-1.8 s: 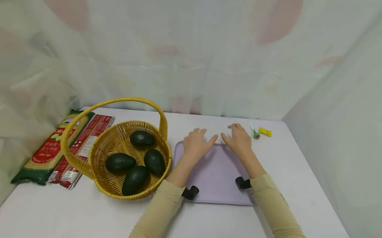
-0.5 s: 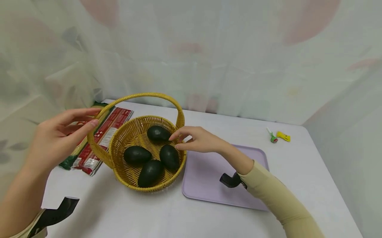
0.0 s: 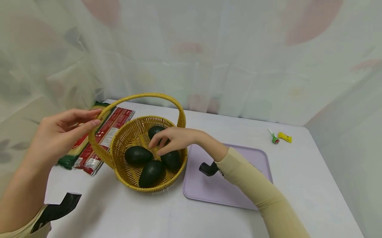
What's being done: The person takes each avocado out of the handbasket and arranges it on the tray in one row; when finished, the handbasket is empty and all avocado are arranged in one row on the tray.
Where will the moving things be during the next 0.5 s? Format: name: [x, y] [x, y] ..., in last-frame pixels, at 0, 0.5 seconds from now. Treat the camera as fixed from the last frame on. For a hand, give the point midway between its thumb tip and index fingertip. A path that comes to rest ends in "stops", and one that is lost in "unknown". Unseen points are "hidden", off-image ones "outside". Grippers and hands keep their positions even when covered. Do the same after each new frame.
right hand: [149, 152] [144, 162]

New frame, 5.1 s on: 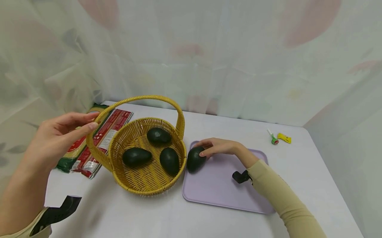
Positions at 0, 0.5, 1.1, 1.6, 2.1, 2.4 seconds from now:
right hand: [193, 152] [192, 150] [192, 140] [177, 143] [159, 151] [154, 151]

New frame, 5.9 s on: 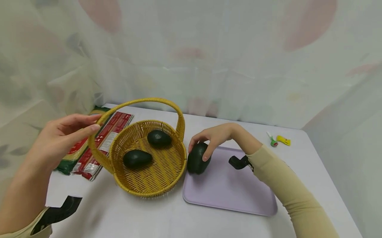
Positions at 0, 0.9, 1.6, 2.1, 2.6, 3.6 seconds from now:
dark green avocado: [199, 158] [216, 161] stops
right hand: [192, 156] [210, 159] [208, 160] [207, 159] [208, 153] [173, 149]

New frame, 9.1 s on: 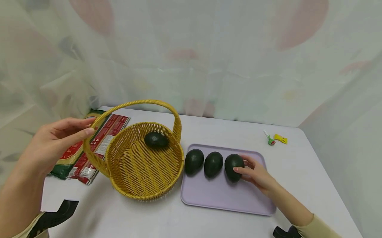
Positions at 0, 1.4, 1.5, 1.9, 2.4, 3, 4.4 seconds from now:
right hand: [233, 163] [232, 162] [232, 161] [234, 151] [206, 148] [166, 150] [142, 140]

